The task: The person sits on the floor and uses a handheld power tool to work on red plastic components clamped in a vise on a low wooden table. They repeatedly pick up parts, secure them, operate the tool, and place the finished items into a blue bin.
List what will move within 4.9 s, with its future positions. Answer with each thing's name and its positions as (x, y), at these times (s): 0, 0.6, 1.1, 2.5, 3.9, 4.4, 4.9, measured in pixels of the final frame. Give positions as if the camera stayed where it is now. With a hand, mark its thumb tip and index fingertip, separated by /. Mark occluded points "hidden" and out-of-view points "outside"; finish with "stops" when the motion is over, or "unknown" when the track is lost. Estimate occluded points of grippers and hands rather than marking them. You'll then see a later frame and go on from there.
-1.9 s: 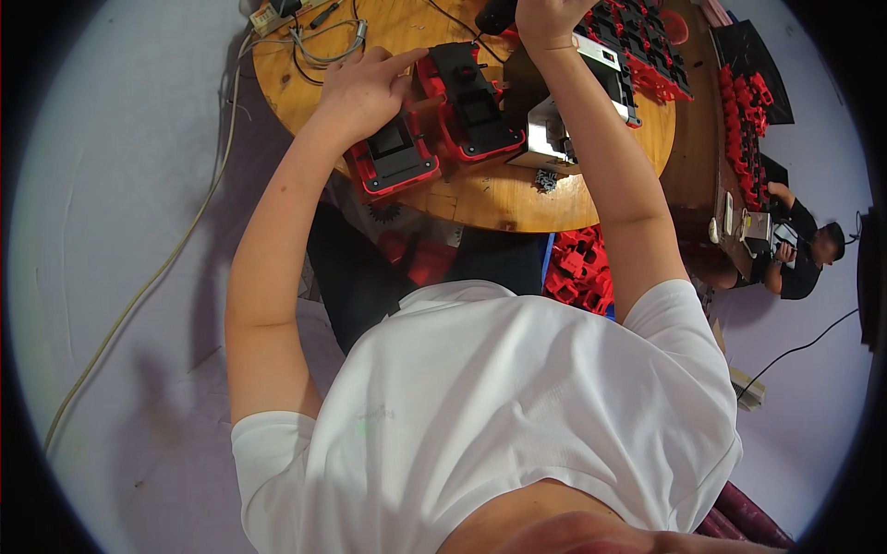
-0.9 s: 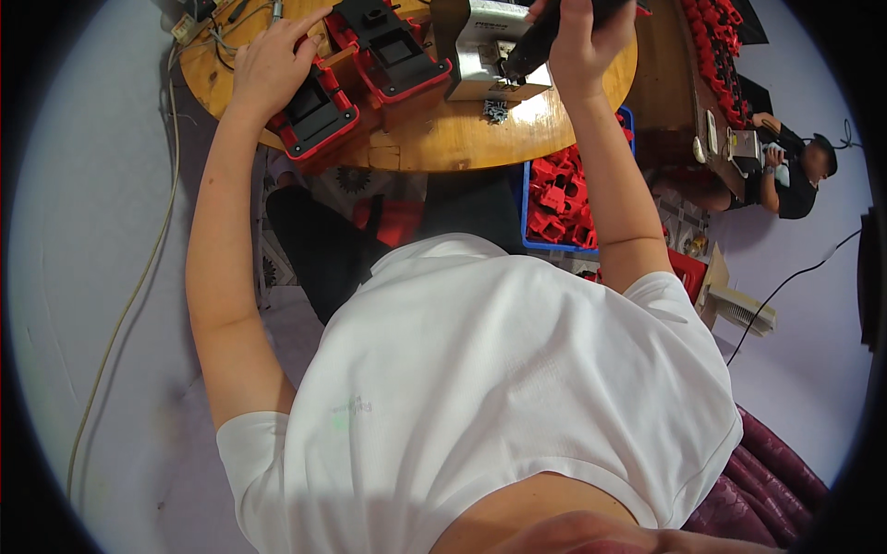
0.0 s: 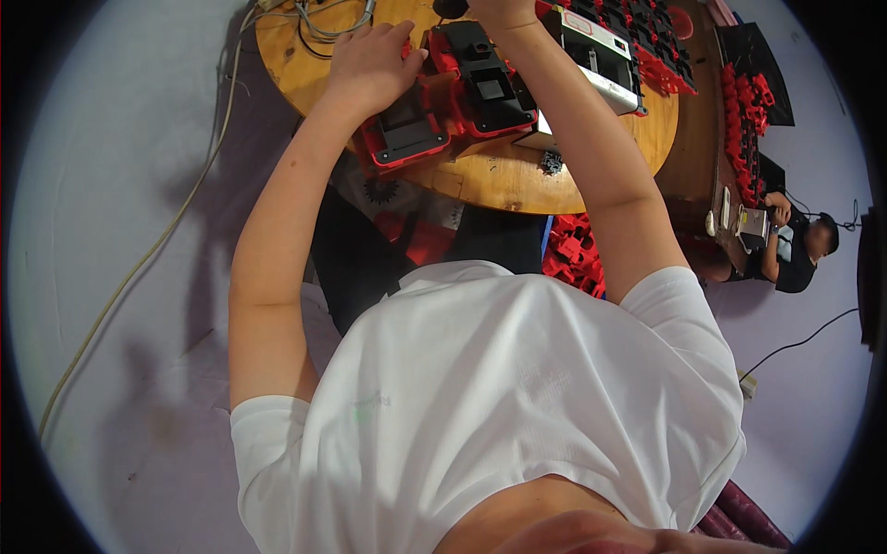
black electric screwdriver: (452, 7) (626, 112) (606, 104) (621, 112) (346, 12) (340, 24) (522, 14)
left hand: (419, 51)/(407, 24) (416, 47)/(401, 18) (413, 63)/(372, 29) (416, 62)/(374, 26) (418, 80)/(360, 56) (422, 83)/(362, 56) (458, 60)/(411, 10)
right hand: outside (669, 72)/(678, 44) (675, 31)/(657, 26) (669, 60)/(670, 36) outside outside outside

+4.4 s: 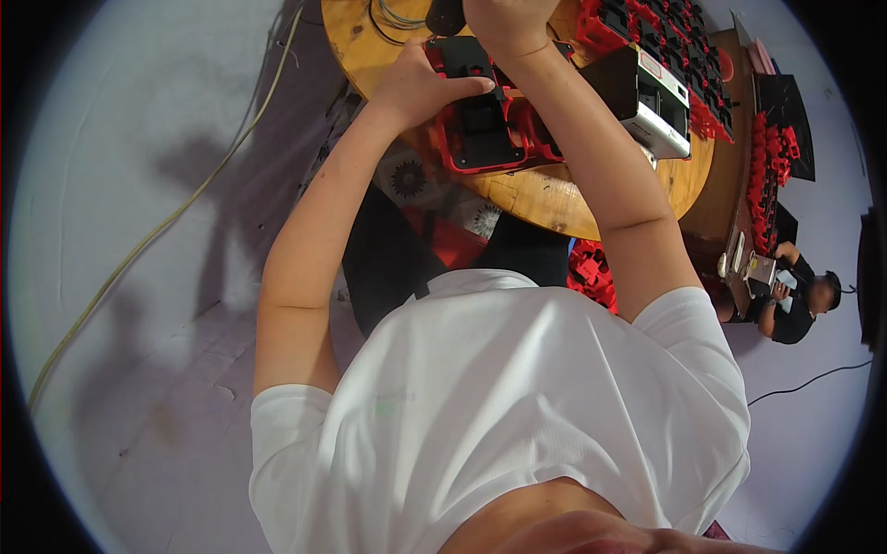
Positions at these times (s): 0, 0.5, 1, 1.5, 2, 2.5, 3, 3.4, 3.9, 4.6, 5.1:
black electric screwdriver: (446, 15) (633, 59) (715, 195) (571, 103) (549, 83) (524, 99) hidden hidden hidden (805, 251) (788, 225)
red and black toy car body: (543, 132) (543, 132) (576, 77) (525, 161) (534, 125) (758, 289) (710, 268) hidden hidden hidden hidden
red and black toy car body: (474, 111) (474, 111) (474, 111) (559, 116) (701, 150) hidden (690, 274) (617, 241) hidden hidden hidden
left hand: (496, 91)/(429, 49) (530, 74)/(491, 13) outside (508, 76)/(481, 85) outside (734, 153)/(709, 145) (709, 251)/(699, 250) (626, 217)/(611, 218) (637, 313)/(637, 290) (568, 3)/outside (614, 55)/(634, 52)
right hand: outside outside (821, 156)/(792, 121) (538, 127)/(563, 106) (526, 110)/(539, 97) (517, 110)/(523, 85) (508, 184)/(506, 147) (514, 195)/(515, 158) (527, 181)/(541, 147) (825, 331)/(844, 244) (807, 276)/(806, 202)

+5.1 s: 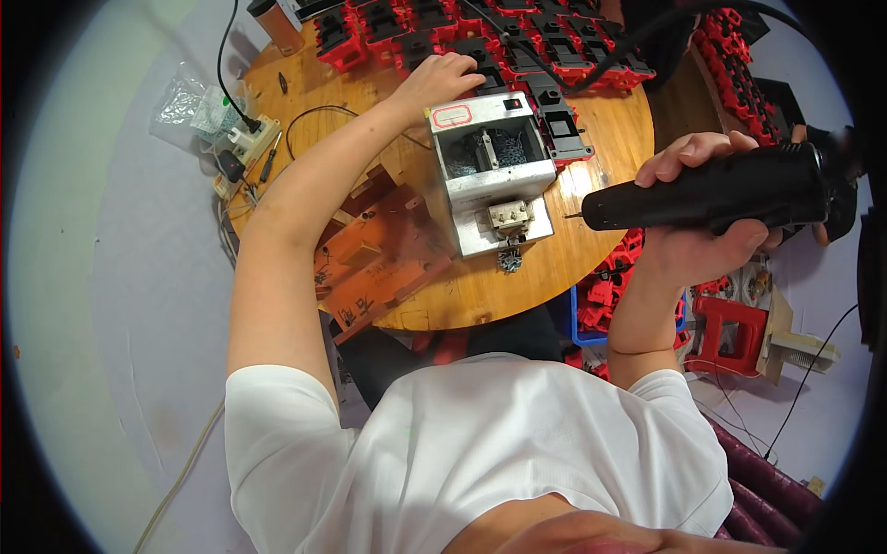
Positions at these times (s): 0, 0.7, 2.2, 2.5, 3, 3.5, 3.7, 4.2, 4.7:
black electric screwdriver: (710, 191) (696, 206) (623, 369) (612, 338) (562, 269) (546, 250) (543, 254) (527, 254) (442, 297)
red and black toy car body: (475, 66) (470, 59) (406, 254) (394, 240) (388, 217) (394, 235) (393, 234) (398, 268) (398, 268)
red and black toy car body: (416, 50) (409, 48) (318, 261) (301, 258) (345, 301) stops
left hand: (467, 100)/(483, 79) (456, 92)/(467, 66) (402, 295)/(394, 249) (382, 290)/(366, 239) (431, 251)/(423, 208) (424, 268)/(410, 220) (432, 270)/(414, 220) (371, 217)/(334, 178) (377, 199)/(333, 165)
right hand: (770, 258)/(728, 122) (727, 248)/(692, 135) (669, 388)/(675, 278) (676, 338)/(661, 242) (604, 233)/(626, 178) (589, 203)/(595, 173) (589, 206)/(595, 175) (557, 199)/(570, 162) (479, 236)/(474, 156)

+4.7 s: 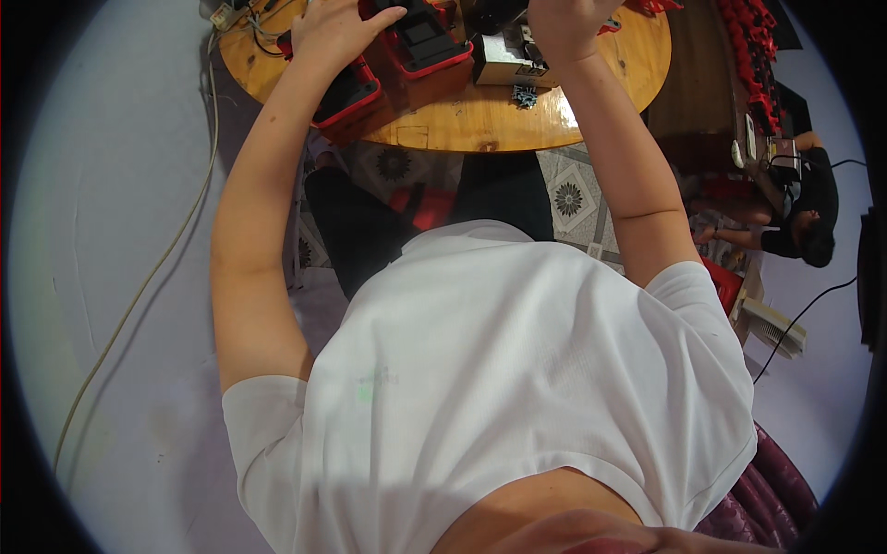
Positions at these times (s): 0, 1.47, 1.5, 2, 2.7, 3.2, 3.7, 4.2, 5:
black electric screwdriver: (495, 14) (554, 37) (558, 37) (559, 38) (420, 32) (409, 35) (555, 27) (510, 35) (336, 66)
left hand: (396, 15)/outside (365, 11)/outside (352, 14)/outside (346, 21)/(319, 6) (352, 14)/(327, 12) (352, 15)/(323, 13) (347, 21)/(322, 8) (348, 19)/(324, 5) (351, 15)/(338, 10)
right hand: outside outside outside outside outside outside outside outside (298, 1)/outside

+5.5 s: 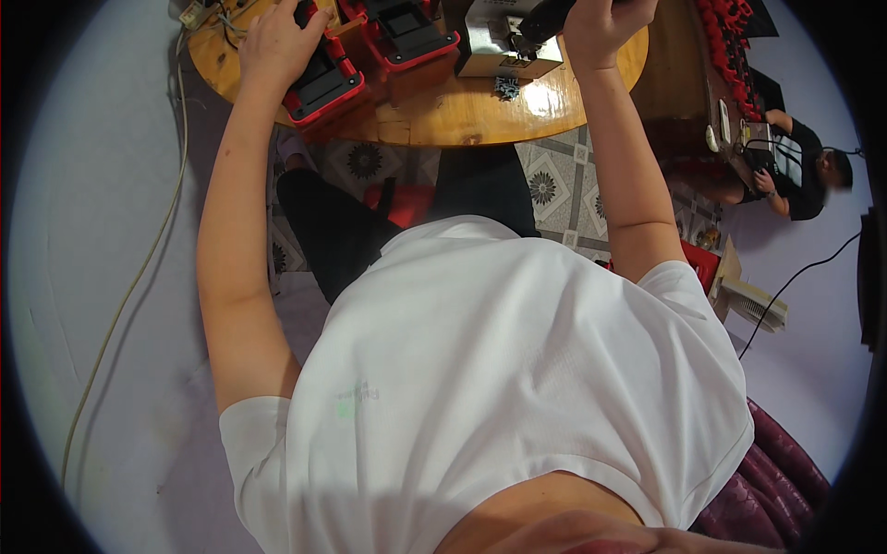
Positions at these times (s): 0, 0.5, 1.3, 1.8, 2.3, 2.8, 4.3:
black electric screwdriver: (547, 19) (542, 21) (548, 29) (290, 65) (445, 20) (547, 17) outside
left hand: (323, 13)/(293, 1) (326, 13)/(295, 1) (318, 15)/(290, 2) (335, 0)/outside outside (320, 9)/outside (329, 16)/outside
right hand: outside outside outside outside (177, 111)/(175, 3) outside outside

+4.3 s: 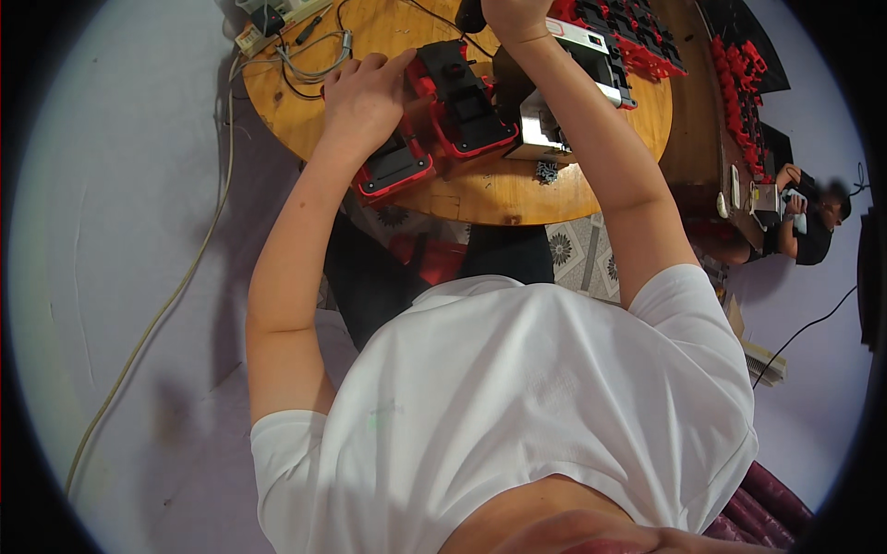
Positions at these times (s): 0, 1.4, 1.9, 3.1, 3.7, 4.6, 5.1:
black electric screwdriver: (470, 15) (459, 34) (423, 29) (578, 115) (380, 47) (583, 107) (585, 119)
left hand: (394, 80)/(410, 52) (406, 83)/(369, 54) (401, 84)/(361, 56) (389, 81)/(355, 56) (401, 83)/(361, 63) (389, 81)/(356, 58) (390, 85)/(355, 59)
right hand: outside outside outside (633, 25)/(618, 25) outside (615, 35)/(618, 19) (630, 49)/(629, 44)

